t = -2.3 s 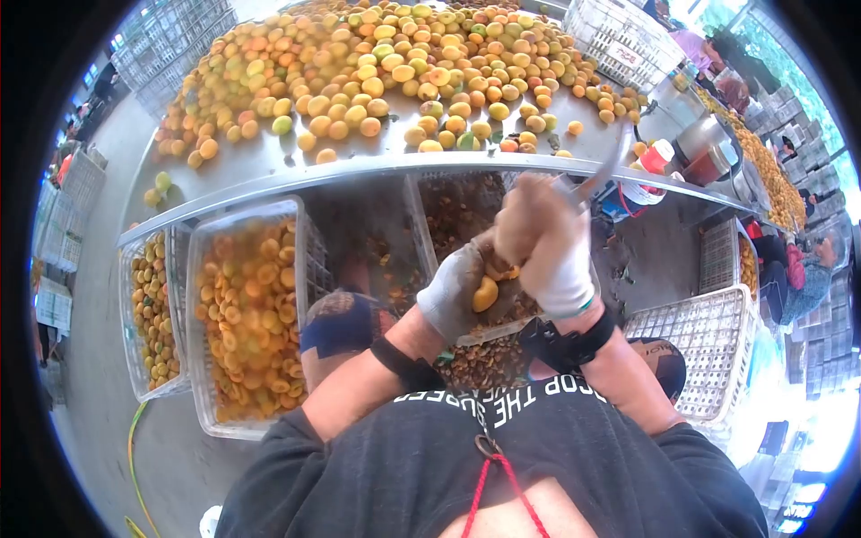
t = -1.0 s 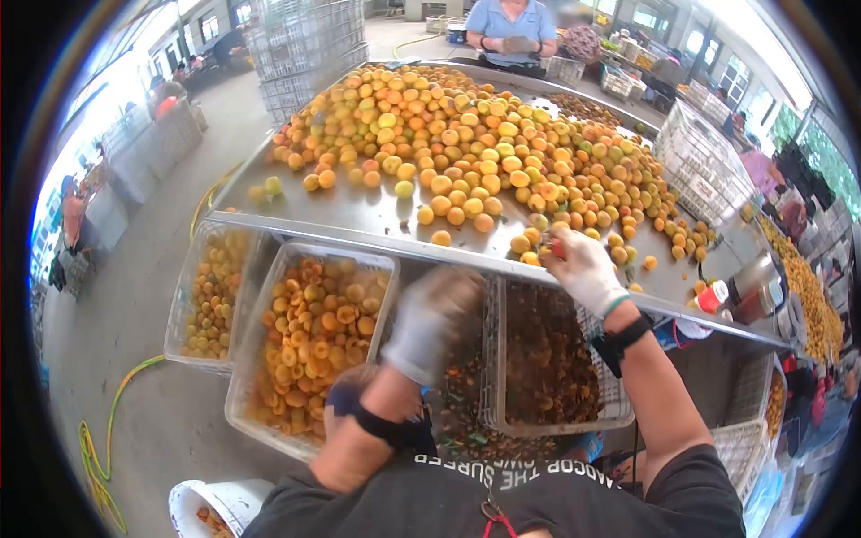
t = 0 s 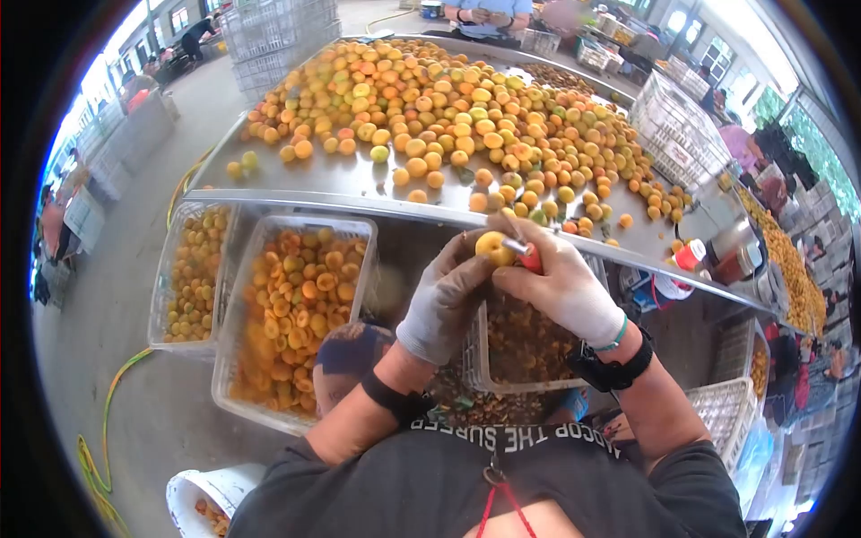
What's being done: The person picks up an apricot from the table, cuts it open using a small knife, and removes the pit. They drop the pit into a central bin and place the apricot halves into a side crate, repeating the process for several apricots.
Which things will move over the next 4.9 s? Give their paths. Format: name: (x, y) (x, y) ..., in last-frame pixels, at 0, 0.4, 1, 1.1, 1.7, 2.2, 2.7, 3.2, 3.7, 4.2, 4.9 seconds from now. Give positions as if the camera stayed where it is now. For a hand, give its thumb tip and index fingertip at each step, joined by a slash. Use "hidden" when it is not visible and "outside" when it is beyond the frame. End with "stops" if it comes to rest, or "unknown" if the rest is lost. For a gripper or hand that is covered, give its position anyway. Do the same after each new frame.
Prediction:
curved knife with red handle: (519, 249) (584, 329) (593, 340) (590, 338) (565, 325) (580, 325) (570, 318) (577, 244) (561, 227) (541, 231) (493, 268)
yellow-orange apricot: (494, 249) (566, 291) (578, 299) (583, 299) (564, 291) (584, 297) (569, 290) (557, 264) hidden hidden hidden
left hand: (481, 249)/(497, 230) (562, 296)/(567, 261) (593, 316)/(588, 282) (592, 311)/(588, 280) (541, 264)/(570, 271) (577, 282)/(590, 293) (553, 270)/(573, 283) (560, 274)/(567, 255) (533, 252)/(551, 256) (520, 248)/(541, 257) (509, 274)/(537, 281)
right hand: (505, 272)/(502, 230) (573, 350)/(578, 339) (580, 358)/(588, 354) (576, 357)/(586, 352) (565, 349)/(574, 340) (575, 348)/(582, 341) (566, 336)/(573, 323) (569, 253)/(570, 263) (553, 236)/(552, 246) (533, 240)/(537, 247) (499, 274)/(513, 271)

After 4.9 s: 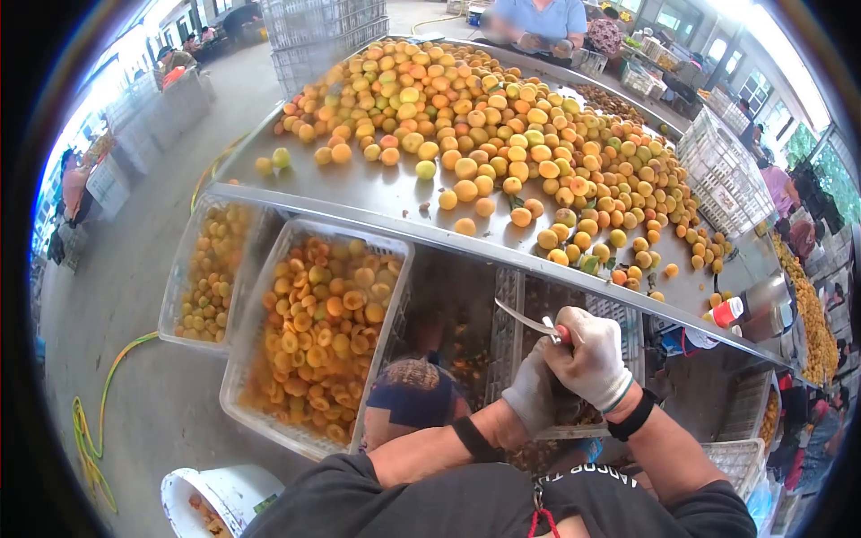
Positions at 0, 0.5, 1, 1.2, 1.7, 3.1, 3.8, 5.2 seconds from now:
curved knife with red handle: (549, 330) (570, 296) (603, 322) (627, 306) (610, 351) (584, 344) (614, 373) (674, 452)
yellow-orange apricot: hidden hidden (580, 333) (596, 321) (592, 309) (577, 318) (612, 335) hidden
left hand: (563, 335)/(588, 343) (563, 310)/(585, 312) (573, 303)/(597, 317) (587, 320)/(604, 317) (589, 319)/(600, 295) (562, 302)/(581, 305) (605, 321)/(622, 331) (662, 463)/(667, 453)
right hand: (554, 337)/(570, 337) (575, 324)/(583, 312) (594, 335)/(599, 328) (615, 329)/(614, 332) (605, 364)/(600, 361) (580, 362)/(581, 358) (613, 379)/(618, 378) (655, 481)/(655, 450)

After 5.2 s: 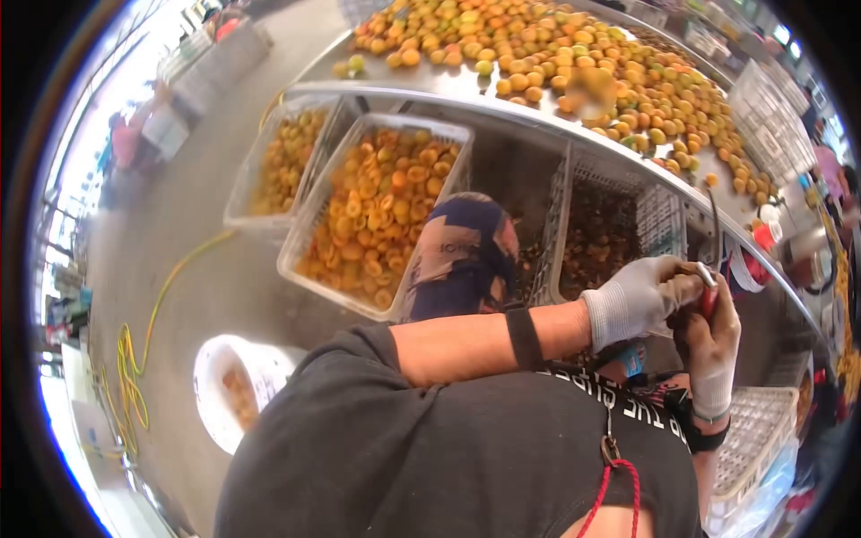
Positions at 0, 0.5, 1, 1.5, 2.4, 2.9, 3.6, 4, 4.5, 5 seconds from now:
curved knife with red handle: (710, 276) (683, 229) (658, 214) (683, 241) (701, 232) (714, 231) (822, 268) (808, 254) (800, 260) (788, 262)
yellow-orange apricot: hidden (665, 250) (657, 249) (649, 248) (677, 250) (647, 244) (691, 253) (685, 247) (683, 259) (680, 268)
left hand: (698, 281)/(704, 285) (654, 225)/(659, 252) (642, 232)/(647, 243) (628, 234)/(636, 244) (668, 258)/(673, 258) (641, 185)/(669, 205) (706, 268)/(709, 233) (696, 265)/(704, 229) (695, 276)/(700, 262) (681, 289)/(687, 256)
right hand: (694, 313)/(690, 272) (669, 263)/(670, 228) (649, 259)/(642, 217) (664, 256)/(653, 227) (688, 253)/(686, 240) (700, 249)/(702, 235) (810, 225)/(768, 271) (789, 213)/(761, 259) (780, 216)/(761, 268) (761, 216)/(752, 266)

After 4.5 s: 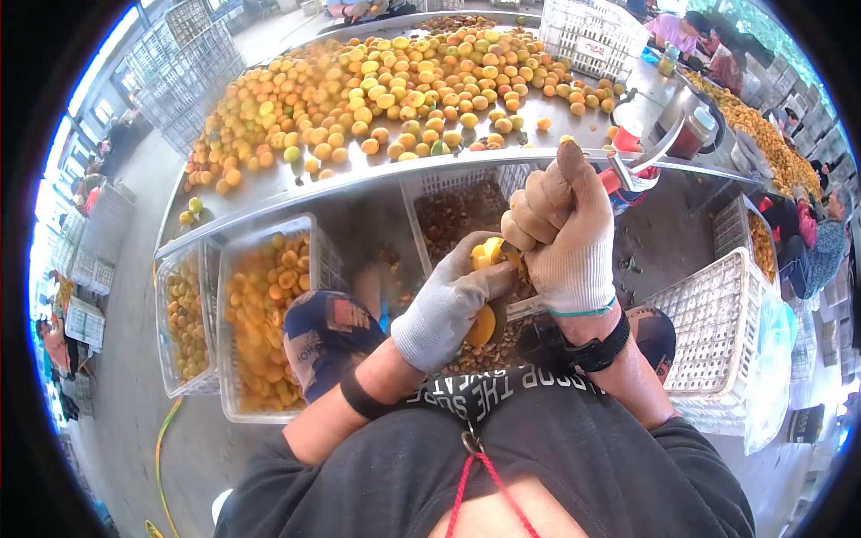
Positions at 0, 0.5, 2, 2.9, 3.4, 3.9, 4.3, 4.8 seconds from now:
curved knife with red handle: (624, 172) (617, 178) (524, 278) (492, 285) (507, 296) (484, 293) (478, 314) (485, 225)
yellow-orange apricot: (490, 258) (506, 258) (475, 241) (466, 263) (469, 347) (464, 268) (447, 269) (436, 236)
left hand: (507, 268)/(515, 244) (517, 276)/(508, 241) (496, 247)/(509, 228) (484, 274)/(504, 275) (507, 316)/(517, 294) (487, 283)/(500, 276) (491, 282)/(507, 276) (456, 236)/(471, 230)
right hand: (573, 144)/(575, 215) (559, 155)/(573, 212) (519, 277)/(511, 230) (491, 306)/(493, 275) (478, 319)/(495, 296) (491, 312)/(505, 284) (485, 304)/(463, 285) (466, 263)/(468, 253)

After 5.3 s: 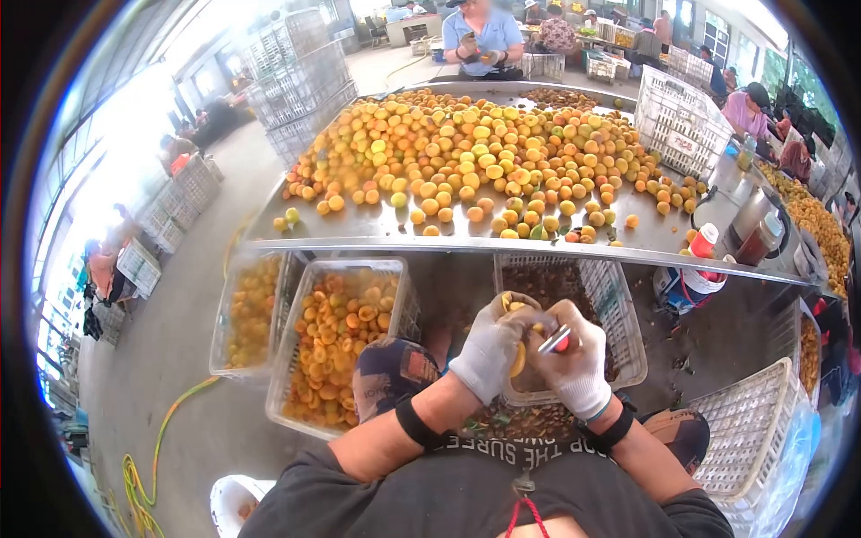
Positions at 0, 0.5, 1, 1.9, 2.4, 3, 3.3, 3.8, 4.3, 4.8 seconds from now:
curved knife with red handle: (554, 339) (602, 304) (574, 304) (623, 348) (626, 328) (633, 306) (630, 288) (590, 295) (610, 323) (611, 319)
yellow-orange apricot: (517, 320) (537, 330) (528, 318) (230, 212) hidden hidden hidden hidden hidden hidden
large yellow apricot: hidden hidden hidden hidden hidden (395, 194) (444, 166) (559, 256) (578, 275) (591, 267)
left hand: (535, 314)/(544, 312) (535, 307)/(542, 305) (532, 315)/(541, 307) (261, 200)/(260, 204) (363, 182)/(353, 184) (394, 200)/(396, 186) (446, 181)/(451, 164) (568, 286)/(567, 231) (593, 305)/(585, 253) (607, 292)/(597, 242)
right hand: (537, 337)/(547, 331) (569, 311)/(577, 307) (537, 331)/(537, 329) (617, 367)/(615, 369) (620, 337)/(623, 344) (628, 311)/(627, 317) (624, 300)/(622, 298) (582, 313)/(585, 310) (600, 345)/(608, 341) (598, 338)/(608, 336)

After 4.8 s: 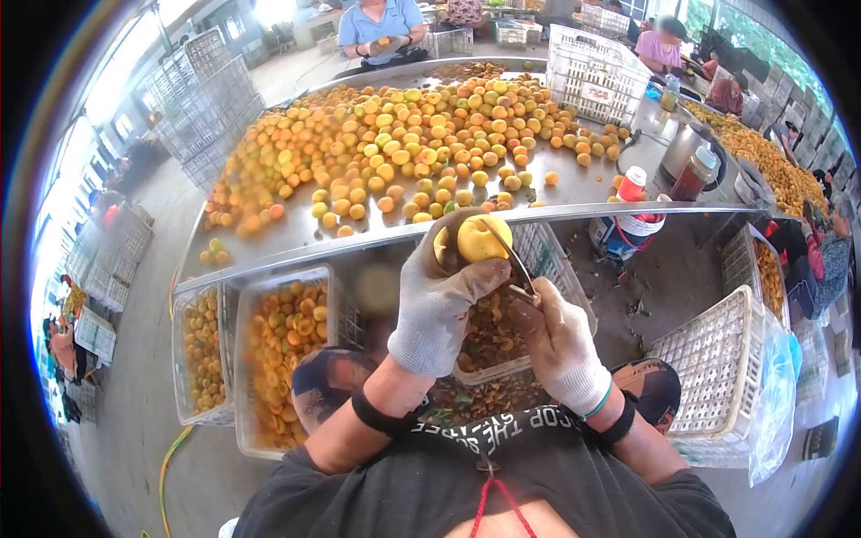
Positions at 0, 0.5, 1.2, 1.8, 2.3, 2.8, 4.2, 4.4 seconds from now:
curved knife with red handle: (526, 288) (504, 275) (518, 278) (520, 277) (511, 227) (450, 202) (407, 236) (404, 257)
large yellow apricot: (484, 239) (485, 227) (502, 247) (511, 251) (492, 260) (437, 241) hidden hidden
left hand: (505, 264)/(488, 211) (452, 211)/(500, 215) (465, 220)/(503, 235) (489, 233)/(516, 242) (494, 264)/(500, 245) (436, 232)/(455, 239) (425, 247)/(439, 242) (409, 262)/(437, 254)
right hand: (516, 311)/(527, 307) (513, 307)/(517, 294) (518, 295)/(522, 287) (516, 296)/(522, 291) (493, 239)/(503, 240) (438, 215)/(444, 226) (403, 242)/(414, 243) (407, 258)/(415, 257)

